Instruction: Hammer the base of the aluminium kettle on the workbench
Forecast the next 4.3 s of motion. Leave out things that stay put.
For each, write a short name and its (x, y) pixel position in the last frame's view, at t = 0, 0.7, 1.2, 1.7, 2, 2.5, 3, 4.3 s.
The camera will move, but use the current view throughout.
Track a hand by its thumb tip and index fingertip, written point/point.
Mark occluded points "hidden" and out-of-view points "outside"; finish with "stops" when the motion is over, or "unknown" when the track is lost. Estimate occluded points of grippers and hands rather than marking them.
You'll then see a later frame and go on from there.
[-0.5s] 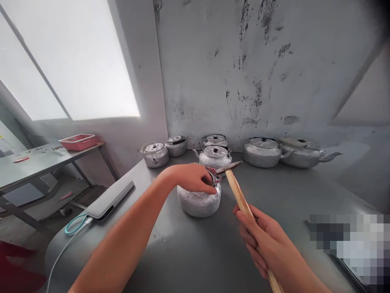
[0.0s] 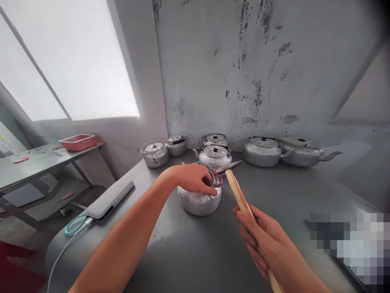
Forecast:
left hand: (217, 197)/(200, 191) (209, 192)/(205, 194) (210, 193)/(207, 189) (208, 192)/(206, 190) (206, 190)/(206, 190) (206, 191)/(205, 191) (211, 173)/(201, 165) (218, 191)/(198, 165)
right hand: (233, 209)/(246, 227) (233, 209)/(238, 223) (233, 209)/(239, 222) (234, 209)/(241, 225) (233, 209)/(245, 226) (235, 210)/(241, 227) (235, 209)/(240, 223) (234, 208)/(237, 223)

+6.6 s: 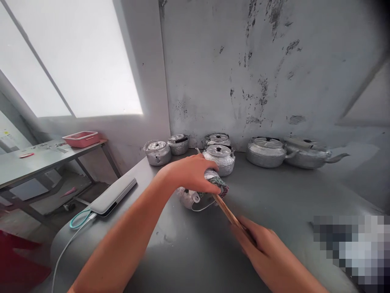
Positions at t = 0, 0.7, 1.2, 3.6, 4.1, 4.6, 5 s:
lidless aluminium kettle: (200, 189) (206, 189) (207, 190) (213, 192) stops
wooden-handled hammer: (230, 216) (230, 221) (235, 227) hidden hidden hidden (228, 236)
left hand: (224, 191)/(220, 170) (241, 201)/(224, 177) (241, 207)/(228, 179) (243, 212)/(237, 182) (243, 210)/(235, 181) (241, 208)/(236, 183) (244, 210)/(237, 185)
right hand: (232, 224)/(240, 247) (232, 226)/(243, 250) (242, 235)/(248, 261) unknown

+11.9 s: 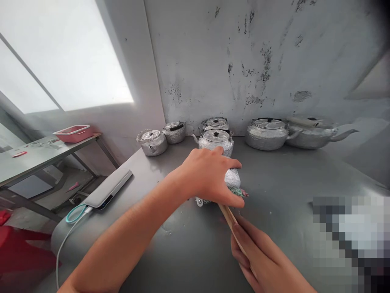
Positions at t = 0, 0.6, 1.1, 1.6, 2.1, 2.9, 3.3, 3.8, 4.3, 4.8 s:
lidless aluminium kettle: (217, 181) (216, 181) (216, 180) (216, 180) (215, 181) (210, 178) stops
wooden-handled hammer: hidden (232, 221) (233, 221) (230, 221) (228, 222) (223, 219) (222, 220) (226, 222) stops
left hand: (243, 202)/(240, 168) (243, 198)/(239, 167) (244, 197)/(238, 168) (245, 197)/(238, 168) (243, 205)/(239, 168) (240, 199)/(228, 163) (241, 201)/(221, 173) (240, 200)/(222, 174) (243, 201)/(221, 176) (242, 199)/(219, 175)

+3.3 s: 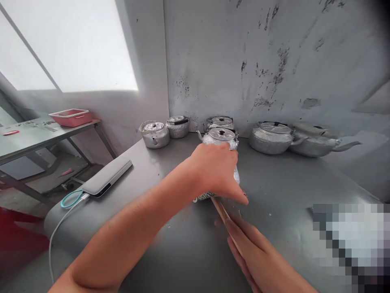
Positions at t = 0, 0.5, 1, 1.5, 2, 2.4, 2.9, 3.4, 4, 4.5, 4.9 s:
wooden-handled hammer: (225, 217) (230, 220) (228, 221) (228, 221) (227, 221) (227, 222) (227, 220) (229, 221) stops
left hand: (249, 201)/(229, 171) (247, 199)/(230, 173) (251, 200)/(228, 174) (250, 199)/(226, 173) (251, 199)/(226, 172) (250, 195)/(227, 169) (246, 197)/(237, 160) (248, 198)/(241, 165) stops
right hand: (225, 214)/(219, 227) (227, 214)/(230, 241) (229, 210)/(230, 239) (229, 214)/(233, 242) (228, 216)/(229, 243) (229, 219)/(222, 236) (232, 223)/(230, 249) (231, 217)/(226, 239) (231, 217)/(230, 245) (233, 216)/(231, 242) (233, 214)/(229, 242)

